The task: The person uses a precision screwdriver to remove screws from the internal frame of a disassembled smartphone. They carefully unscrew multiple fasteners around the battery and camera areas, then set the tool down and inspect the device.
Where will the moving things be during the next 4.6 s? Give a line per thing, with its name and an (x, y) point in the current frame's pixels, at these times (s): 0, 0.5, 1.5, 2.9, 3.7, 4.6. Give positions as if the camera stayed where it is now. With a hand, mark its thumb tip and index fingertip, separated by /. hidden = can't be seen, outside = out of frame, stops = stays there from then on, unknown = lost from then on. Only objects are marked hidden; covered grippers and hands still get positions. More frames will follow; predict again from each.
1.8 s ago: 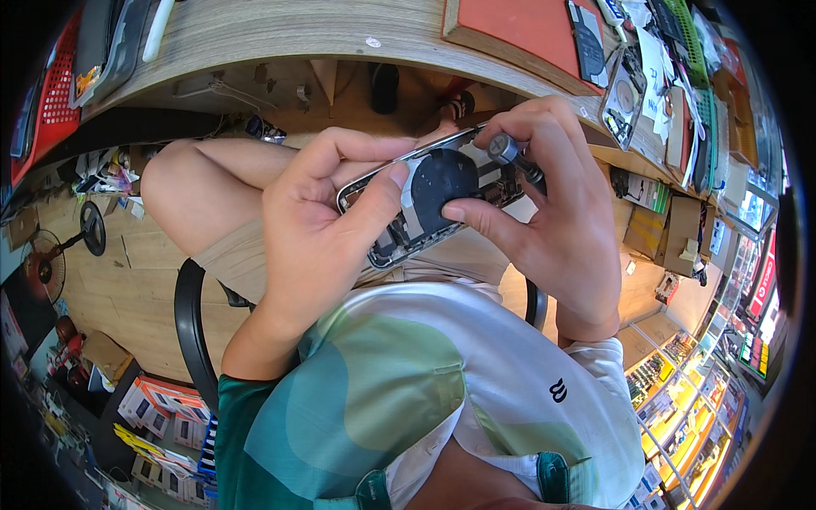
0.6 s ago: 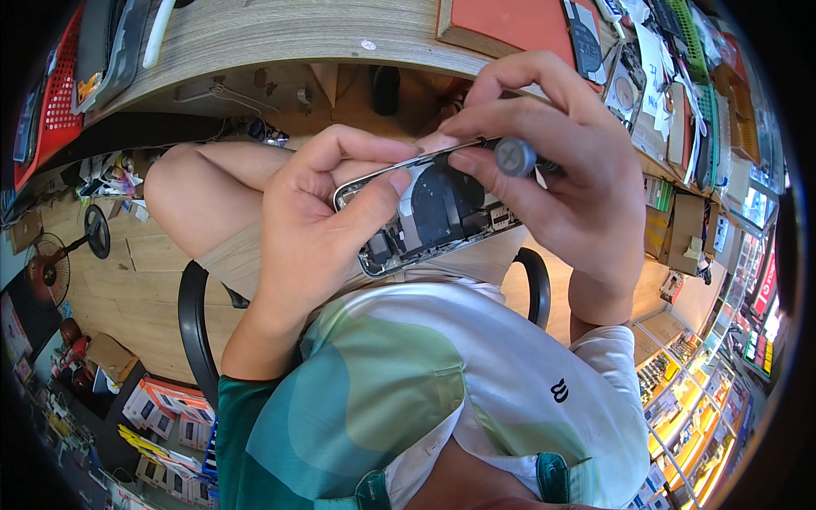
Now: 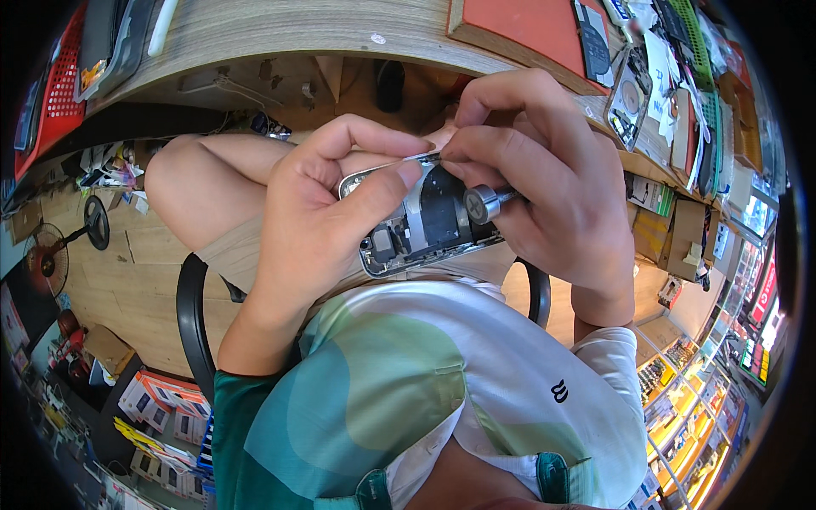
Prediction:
left hand: (409, 169)/(414, 147) (411, 172)/(417, 153) (415, 171)/(417, 149) (403, 160)/(430, 153) (401, 172)/(429, 156) (408, 176)/(427, 159)
right hand: (477, 166)/(471, 146) (479, 175)/(474, 156) (477, 174)/(476, 151) (486, 173)/(477, 159) (489, 174)/(480, 155) (486, 184)/(476, 160)

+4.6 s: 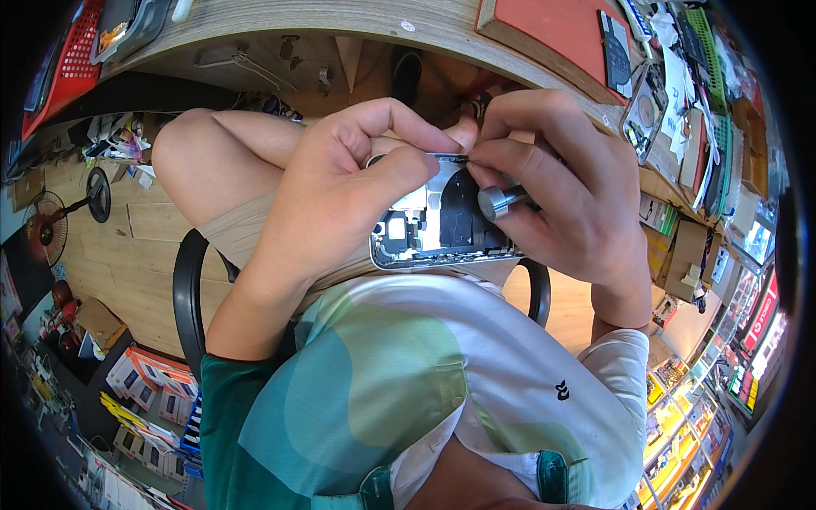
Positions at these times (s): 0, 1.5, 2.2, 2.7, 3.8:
opened smartphone frame: (458, 210) (457, 193) (456, 195) (453, 200) (452, 202)
grey precision screwdriver: (513, 198) (546, 175) (550, 178) (517, 197) (526, 200)
right hand: (503, 179)/(497, 153) (496, 174)/(512, 167) (499, 167)/(506, 150) (486, 169)/(482, 147) (499, 181)/(486, 144)

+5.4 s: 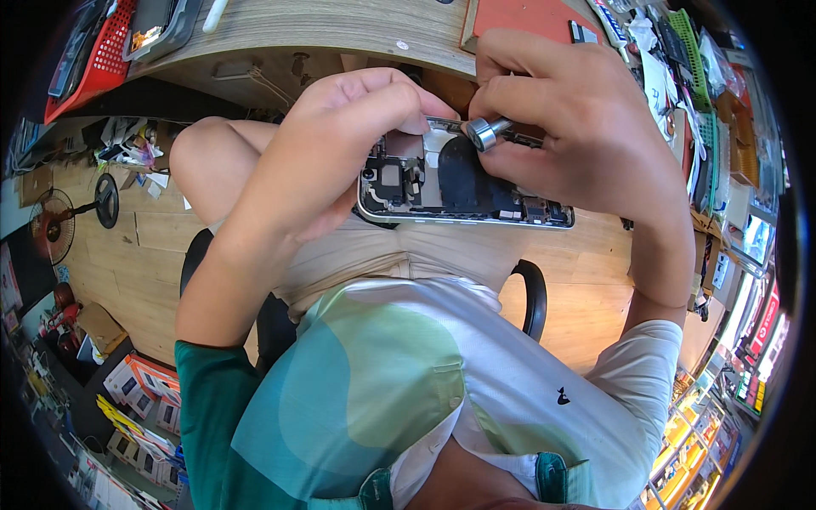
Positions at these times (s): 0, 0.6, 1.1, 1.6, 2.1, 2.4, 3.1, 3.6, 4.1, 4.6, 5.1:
opened smartphone frame: (464, 176) (468, 168) (470, 168) (469, 192) (474, 161) (475, 128) (450, 104) (448, 109) (449, 109) (445, 94) (435, 65)
grey precision screwdriver: (500, 126) (500, 115) (501, 114) (485, 151) (663, 90) (654, 67) (562, 34) (568, 36) (577, 37) (625, 56) (637, 65)
left hand: (416, 110)/(450, 117) (439, 107)/(452, 109) (440, 113)/(447, 111) (437, 144)/(431, 130) (439, 118)/(436, 105) (438, 85)/(437, 72) (406, 64)/(400, 54) (405, 69)/(399, 59) (403, 71)/(400, 62) (396, 56)/(390, 44) (383, 30)/(376, 23)
right hand: (510, 141)/(497, 116) (513, 131)/(506, 102) (512, 133)/(507, 104) (499, 165)/(509, 145) (692, 84)/(628, 45) (694, 70)/(641, 25) (552, 52)/(539, 15) (560, 55)/(548, 16) (566, 54)/(557, 10) (601, 41)/(632, 38) (612, 48)/(653, 58)

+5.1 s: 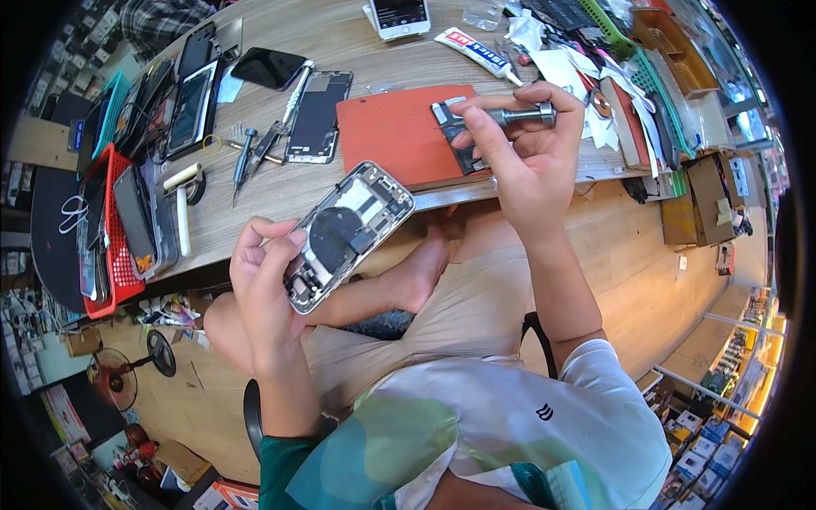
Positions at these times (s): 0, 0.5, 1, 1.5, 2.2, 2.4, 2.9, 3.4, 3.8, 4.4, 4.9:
opened smartphone frame: (344, 236) (357, 223) (359, 221) (360, 220) (359, 220) (360, 221) (360, 220) (361, 220) (361, 215) (361, 207) (369, 203)
grey precision screwdriver: (504, 116) (454, 121) (450, 121) (447, 120) (447, 118) (447, 118) (446, 118) (447, 118) (458, 116) (406, 195) (374, 214)
left hand: (294, 231)/(286, 229) (308, 218)/(299, 216) (311, 218)/(302, 214) (311, 216)/(303, 212) (311, 215)/(302, 213) (312, 216)/(302, 212) (311, 215)/(302, 213) (311, 215)/(302, 211) (315, 214)/(306, 210) (320, 204)/(313, 200) (323, 200)/(316, 196)
right hand: (470, 122)/(517, 91) (432, 127)/(468, 106) (425, 125)/(461, 106) (421, 123)/(458, 106) (426, 126)/(460, 105) (424, 127)/(459, 105) (421, 123)/(457, 105) (422, 123)/(458, 103) (442, 121)/(476, 105) (383, 214)/(419, 203) (356, 239)/(379, 225)

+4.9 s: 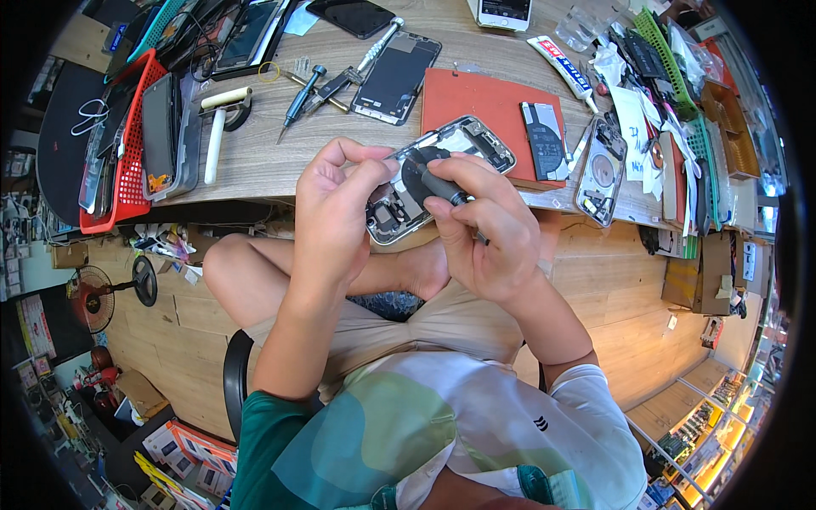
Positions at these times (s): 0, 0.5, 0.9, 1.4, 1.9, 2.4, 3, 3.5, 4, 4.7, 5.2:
grey precision screwdriver: (447, 191) (445, 192) (443, 192) (441, 190) (439, 189) (434, 191) (430, 188) (435, 190) (436, 194) (436, 193) (430, 189)
right hand: (418, 211)/(454, 204) (416, 212)/(448, 211) (418, 210)/(448, 209) (418, 207)/(449, 205) (417, 210)/(440, 195) (429, 208)/(436, 184) (422, 210)/(436, 182) (429, 205)/(441, 181) (426, 207)/(442, 182) (426, 207)/(440, 183) (420, 209)/(434, 183)

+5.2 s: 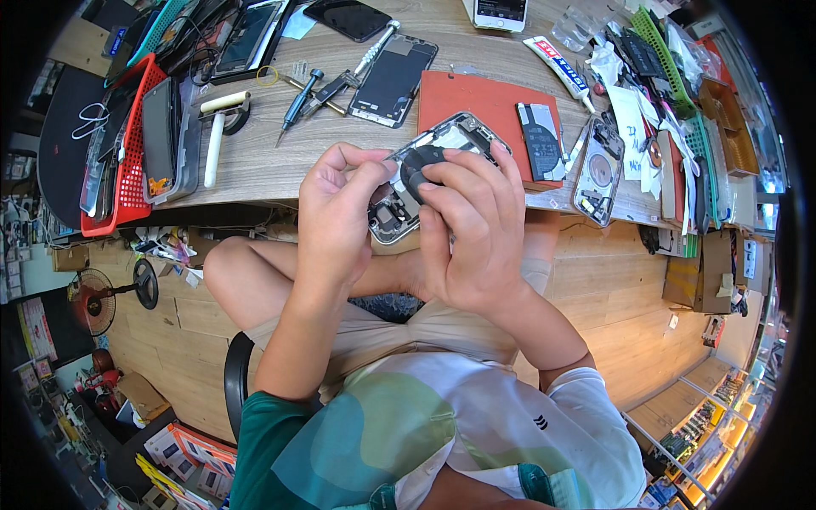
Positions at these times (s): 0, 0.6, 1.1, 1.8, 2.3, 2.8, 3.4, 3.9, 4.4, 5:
grey precision screwdriver: (426, 190) (430, 189) (432, 189) (433, 188) (431, 190) (427, 189) (434, 194) (428, 186) (433, 193) (451, 182)
right hand: (416, 210)/(430, 184) (416, 206)/(437, 184) (418, 211)/(439, 189) (421, 211)/(440, 187) (425, 209)/(439, 184) (418, 209)/(434, 181) (427, 204)/(437, 180) (421, 208)/(435, 182) (423, 205)/(437, 181) (433, 193)/(451, 171)

